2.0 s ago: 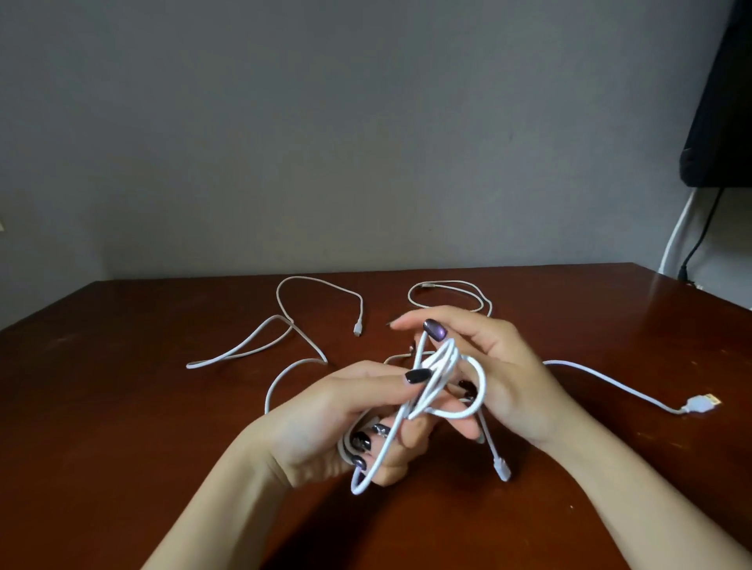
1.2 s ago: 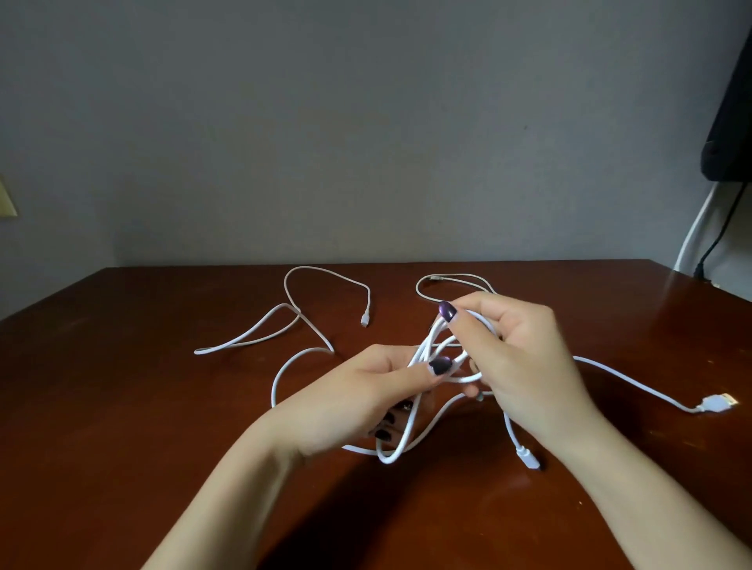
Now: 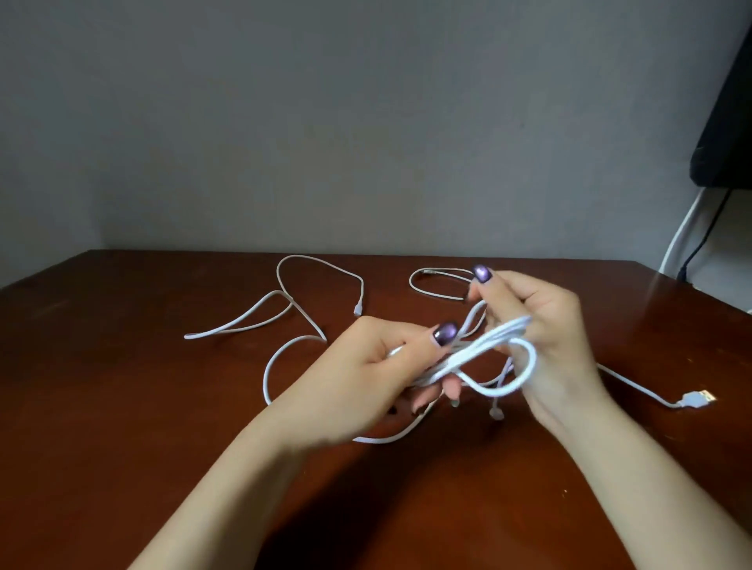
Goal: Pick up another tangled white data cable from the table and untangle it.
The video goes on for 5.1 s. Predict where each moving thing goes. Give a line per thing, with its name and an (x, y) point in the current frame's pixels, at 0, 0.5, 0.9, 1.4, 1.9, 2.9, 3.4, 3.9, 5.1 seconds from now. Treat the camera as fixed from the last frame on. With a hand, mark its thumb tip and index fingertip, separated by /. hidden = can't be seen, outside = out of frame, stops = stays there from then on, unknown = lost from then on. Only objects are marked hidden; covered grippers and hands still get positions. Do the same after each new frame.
white data cable: (464, 358) (383, 311) (409, 387) (434, 327) (381, 328) (434, 319) (388, 311) (406, 330) (435, 347)
left hand: (453, 322)/(453, 399) (349, 279)/(333, 349) (409, 333)/(381, 380) (415, 281)/(430, 371) (365, 315)/(355, 355) (437, 329)/(427, 351) (384, 311)/(376, 334) (405, 327)/(405, 344) (449, 351)/(441, 355)
right hand: (467, 266)/(471, 307) (391, 377)/(400, 392) (383, 376)/(417, 382) (427, 323)/(423, 339) (403, 361)/(427, 386) (425, 320)/(433, 343) (406, 349)/(419, 376) (412, 333)/(421, 340) (428, 312)/(439, 320)

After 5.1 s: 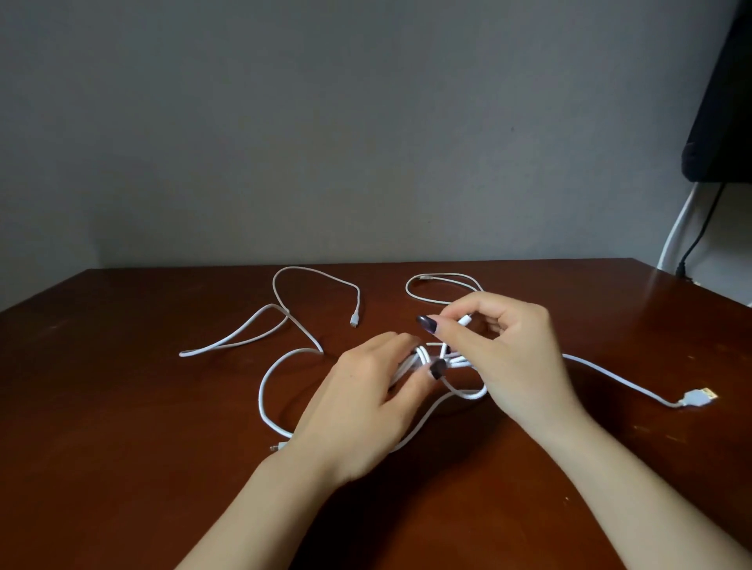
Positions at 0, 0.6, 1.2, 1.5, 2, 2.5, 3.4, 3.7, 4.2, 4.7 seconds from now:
white data cable: (428, 356) (396, 340) (410, 346) (419, 369) (419, 369) (418, 361) (410, 354) (421, 352) (418, 341) (433, 354)
left hand: (441, 360)/(435, 363) (408, 324)/(394, 367) (399, 297)/(380, 367) (393, 339)/(402, 356) (414, 323)/(426, 396) (413, 321)/(425, 393) (408, 311)/(396, 351) (428, 323)/(411, 357) (441, 356)/(426, 329) (452, 369)/(463, 353)
right hand: (420, 320)/(430, 329) (404, 331)/(410, 287) (430, 330)/(426, 267) (428, 329)/(409, 283) (433, 328)/(448, 337) (439, 316)/(455, 345) (452, 318)/(421, 324) (437, 309)/(428, 305) (449, 293)/(441, 311) (461, 288)/(450, 330)

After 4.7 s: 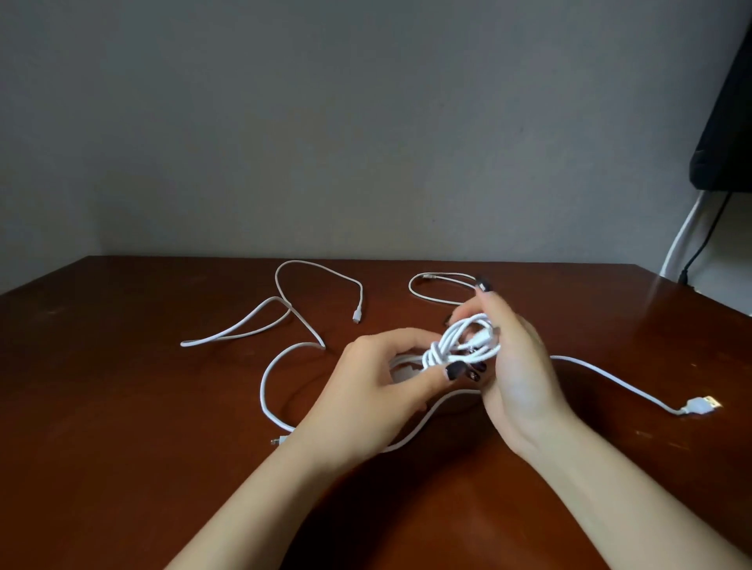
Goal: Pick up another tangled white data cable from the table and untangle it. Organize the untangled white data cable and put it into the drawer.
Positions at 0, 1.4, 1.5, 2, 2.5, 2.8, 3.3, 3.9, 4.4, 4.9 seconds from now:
white data cable: (439, 353) (437, 346) (431, 344) (415, 337) (435, 323) (430, 319) hidden hidden hidden hidden
left hand: (459, 369)/(470, 353) (445, 355)/(457, 357) (438, 351)/(450, 349) (424, 336)/(438, 333) (424, 363)/(421, 312) (391, 357)/(397, 304) outside unknown
right hand: (470, 287)/(458, 329) (461, 288)/(440, 297) (457, 288)/(427, 304) (453, 308)/(424, 306) (462, 293)/(453, 279) (460, 299)/(455, 276) outside outside outside outside

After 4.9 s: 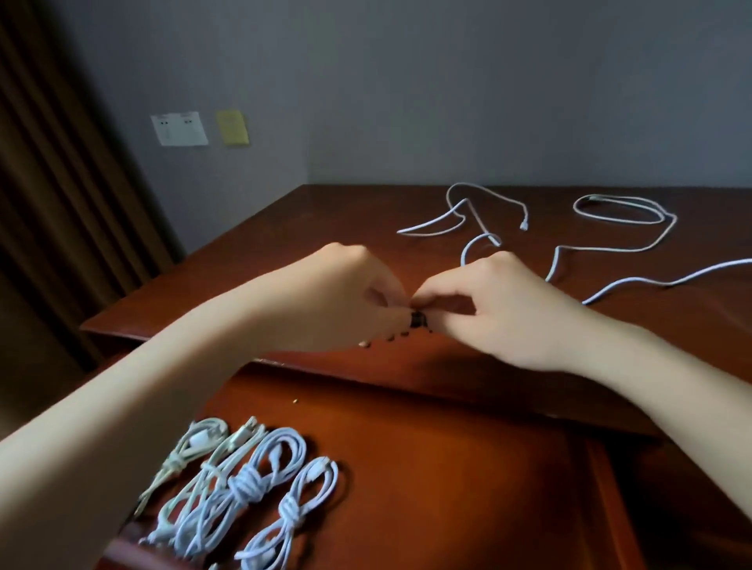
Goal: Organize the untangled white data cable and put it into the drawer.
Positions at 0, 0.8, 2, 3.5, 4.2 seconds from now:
long white USB cable: (479, 236) (479, 236) (534, 204) (644, 214) (588, 238)
left hand: (411, 315)/(410, 330) (659, 284)/(633, 272) (524, 228)/(553, 218) (560, 166)/(588, 162) (571, 156)/(600, 150)
right hand: (421, 314)/(399, 313) (661, 268)/(639, 272) (690, 207)/(667, 192) (678, 165)/(640, 197) (560, 229)/(574, 275)

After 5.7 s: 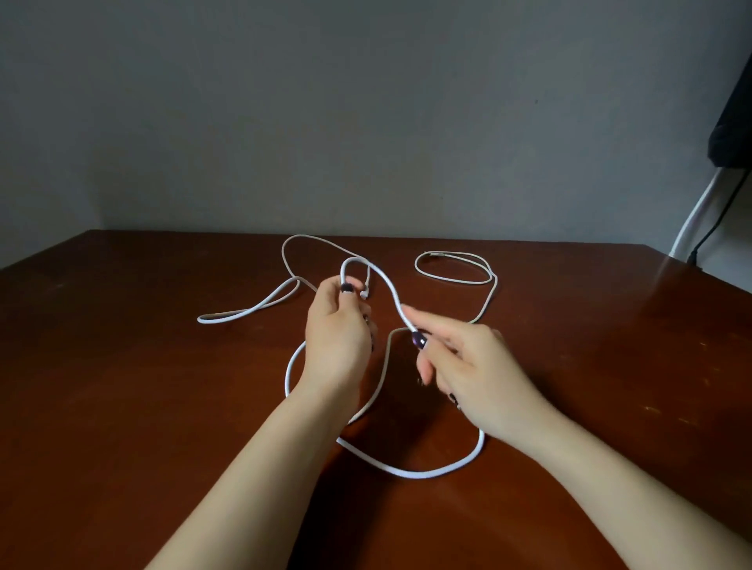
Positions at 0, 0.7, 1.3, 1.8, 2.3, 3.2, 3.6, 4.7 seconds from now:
long white USB cable: (407, 321) (389, 328) (388, 311) (402, 308) (427, 311) (378, 340) (408, 300) (409, 388)
left hand: (348, 296)/(372, 288) (392, 299)/(414, 293) (395, 275)/(426, 293) (386, 250)/(416, 265) (432, 259)/(446, 273) (345, 252)/(355, 249) (336, 239)/(338, 224) (425, 271)/(424, 305)
right hand: (428, 334)/(395, 296) (416, 340)/(372, 300) (412, 338)/(375, 303) (411, 317)/(397, 325) (410, 320)/(403, 340) (402, 350)/(404, 386) (444, 297)/(459, 318) (428, 361)/(434, 357)

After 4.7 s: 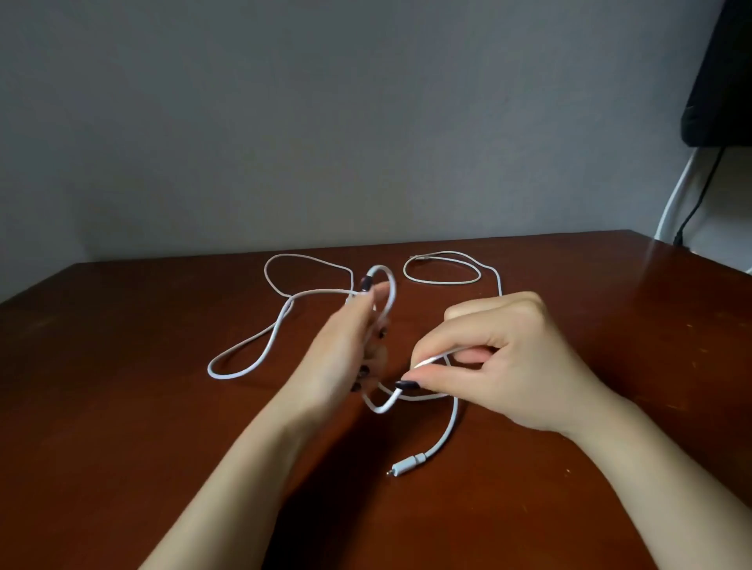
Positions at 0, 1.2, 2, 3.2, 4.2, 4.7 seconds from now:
long white USB cable: (388, 400) (435, 356) (392, 313) (370, 305) (325, 308) (273, 300)
left hand: (396, 280)/(400, 313) (451, 382)/(507, 374) (402, 293)/(432, 308) (369, 281)/(409, 291) (324, 280)/(327, 283) unknown
right hand: (402, 372)/(408, 367) (439, 293)/(461, 281) (471, 264)/(461, 279) (431, 324)/(398, 267) (375, 378)/(338, 334) (359, 394)/(321, 341)

